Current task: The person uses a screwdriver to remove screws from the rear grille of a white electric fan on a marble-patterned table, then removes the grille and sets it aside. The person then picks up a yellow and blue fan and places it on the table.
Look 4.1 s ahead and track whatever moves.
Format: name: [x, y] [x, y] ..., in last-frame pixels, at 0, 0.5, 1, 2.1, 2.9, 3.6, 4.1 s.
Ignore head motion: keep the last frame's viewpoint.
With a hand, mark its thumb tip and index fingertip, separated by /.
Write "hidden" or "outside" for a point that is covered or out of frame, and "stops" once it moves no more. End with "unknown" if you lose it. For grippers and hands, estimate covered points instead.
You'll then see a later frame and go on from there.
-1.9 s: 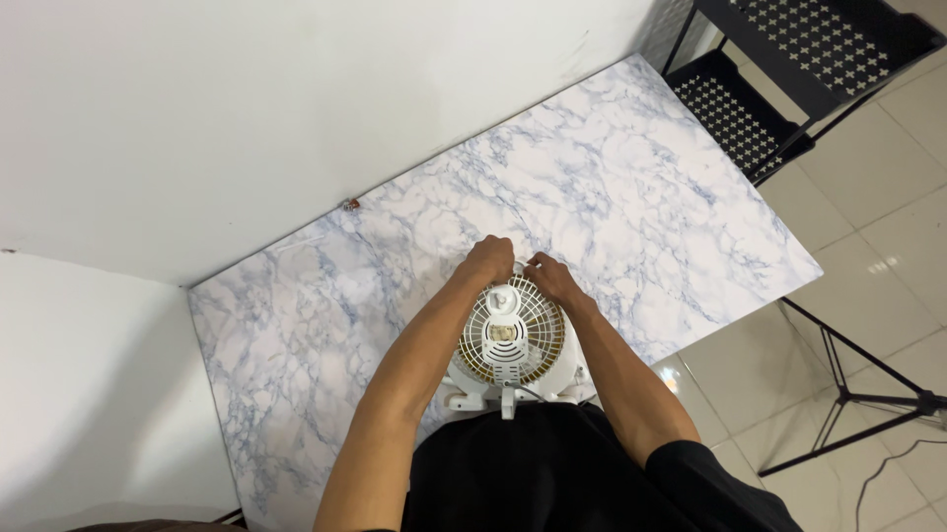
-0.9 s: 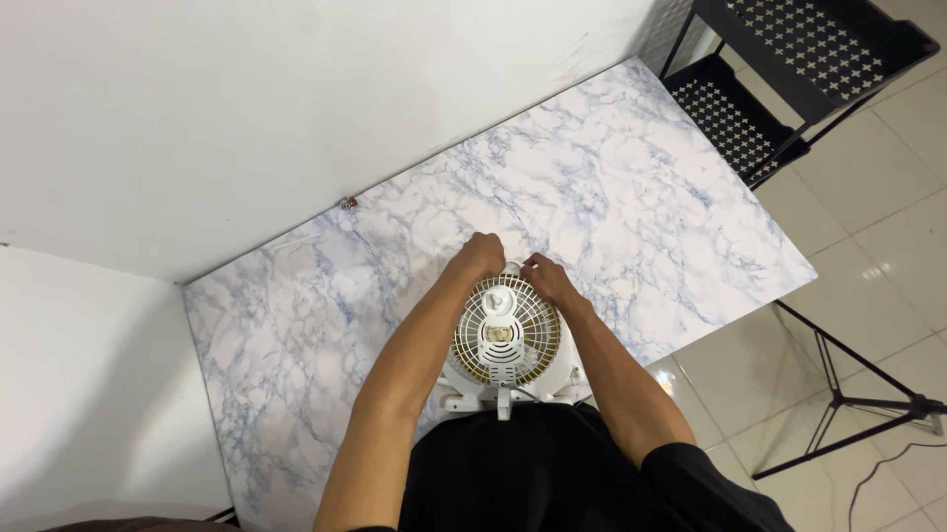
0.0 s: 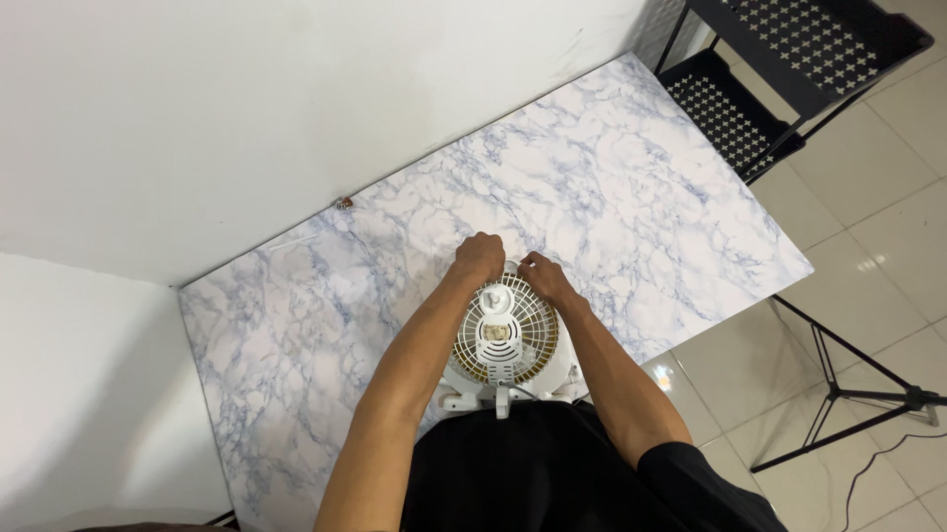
white electric fan: [505, 334] [507, 336] [505, 333] [504, 312] [495, 301] [509, 290] [511, 296]
left hand: [491, 268]/[491, 259] [489, 268]/[490, 260] [501, 258]/[490, 257] [426, 254]/[425, 257] [429, 271]/[431, 276] [445, 252]/[442, 254] [453, 258]/[449, 259]
right hand: [523, 267]/[524, 268] [525, 267]/[526, 268] [525, 266]/[527, 268] [560, 266]/[546, 272] [549, 239]/[536, 259] [562, 228]/[550, 252] [568, 236]/[555, 256]

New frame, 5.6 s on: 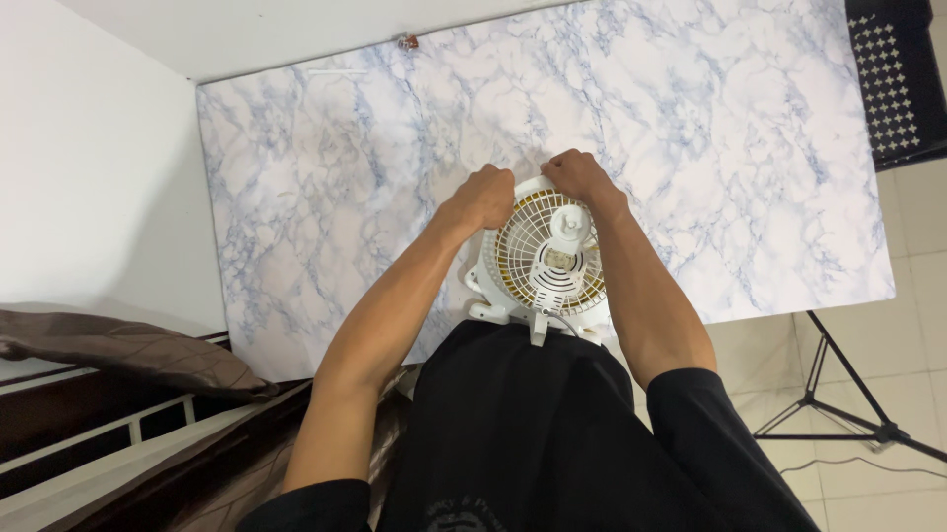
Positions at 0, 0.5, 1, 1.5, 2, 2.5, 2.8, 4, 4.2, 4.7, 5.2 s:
left hand: [499, 207]/[499, 201] [505, 210]/[503, 199] [501, 216]/[502, 203] [502, 213]/[502, 200] [506, 214]/[508, 203] [505, 206]/[507, 197] [506, 198]/[509, 194] [526, 196]/[527, 176] [527, 190]/[528, 169] [513, 183]/[521, 168] [514, 184]/[522, 166]
right hand: [547, 168]/[551, 172] [545, 168]/[551, 172] [544, 168]/[552, 169] [543, 174]/[549, 171] [542, 177]/[550, 173] [542, 175]/[549, 173] [543, 173]/[548, 170] [547, 170]/[552, 171] [548, 156]/[548, 150] [520, 191]/[511, 167] [518, 195]/[513, 176]

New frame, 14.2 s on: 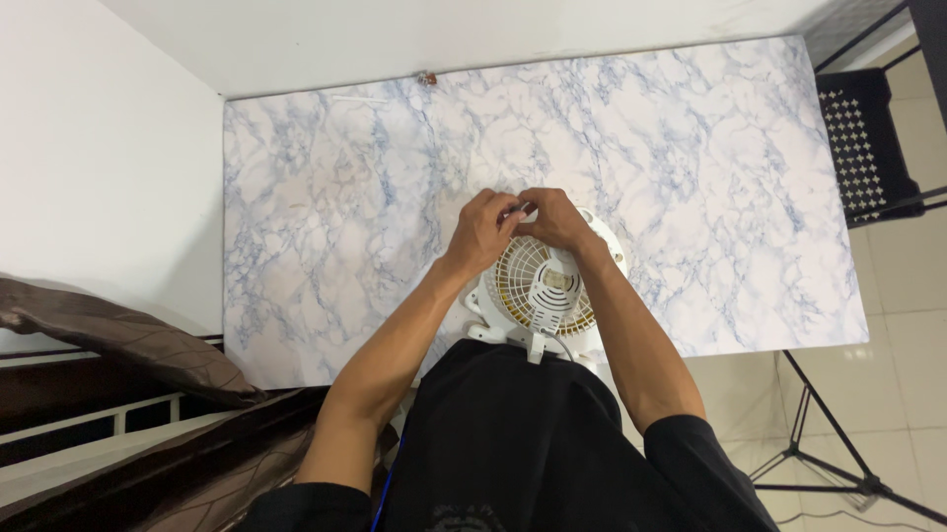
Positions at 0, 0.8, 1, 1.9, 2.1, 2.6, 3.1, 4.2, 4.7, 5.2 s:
white electric fan: [549, 282] [551, 285] [551, 285] [552, 285] [550, 285] [551, 287] [550, 284] [538, 277] [504, 268] [506, 272]
left hand: [519, 216]/[517, 204] [510, 232]/[516, 223] [517, 223]/[520, 220] [514, 239]/[512, 231] [520, 228]/[524, 223] [508, 235]/[508, 228] [523, 229]/[519, 233] [480, 225]/[476, 227] [432, 234]/[433, 237] [421, 262]/[421, 263]
right hand: [514, 232]/[514, 209] [544, 204]/[566, 202] [534, 213]/[554, 211] [538, 214]/[556, 215] [538, 212]/[555, 214] [538, 213]/[556, 219] [540, 204]/[557, 212] [564, 237]/[584, 208] [518, 228]/[533, 196] [489, 222]/[500, 187]

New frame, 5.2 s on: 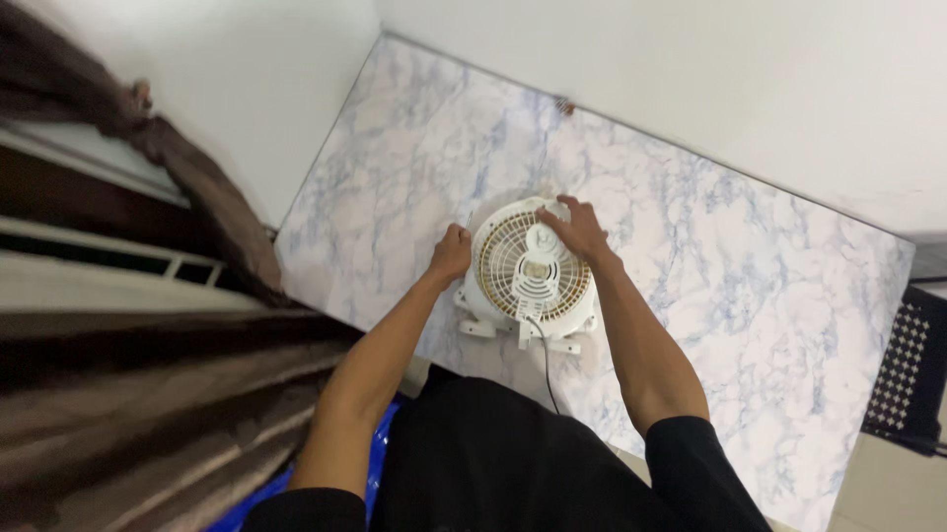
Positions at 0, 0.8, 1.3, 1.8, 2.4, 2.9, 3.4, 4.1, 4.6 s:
white electric fan: [533, 273] [553, 267] [557, 265] [559, 262] [565, 264] stops
left hand: [467, 231]/[465, 235] [460, 305]/[465, 301] [471, 298]/[471, 297] [477, 293]/[475, 290] [485, 282]/[483, 286] [489, 270]/[487, 274] [487, 272]/[486, 273] [491, 271]/[490, 274] [482, 282]/[483, 277]
right hand: [543, 221]/[563, 204] [518, 225]/[545, 194] [511, 237]/[536, 203] [514, 233]/[539, 199] [522, 232]/[548, 202] [523, 229]/[551, 202] stops

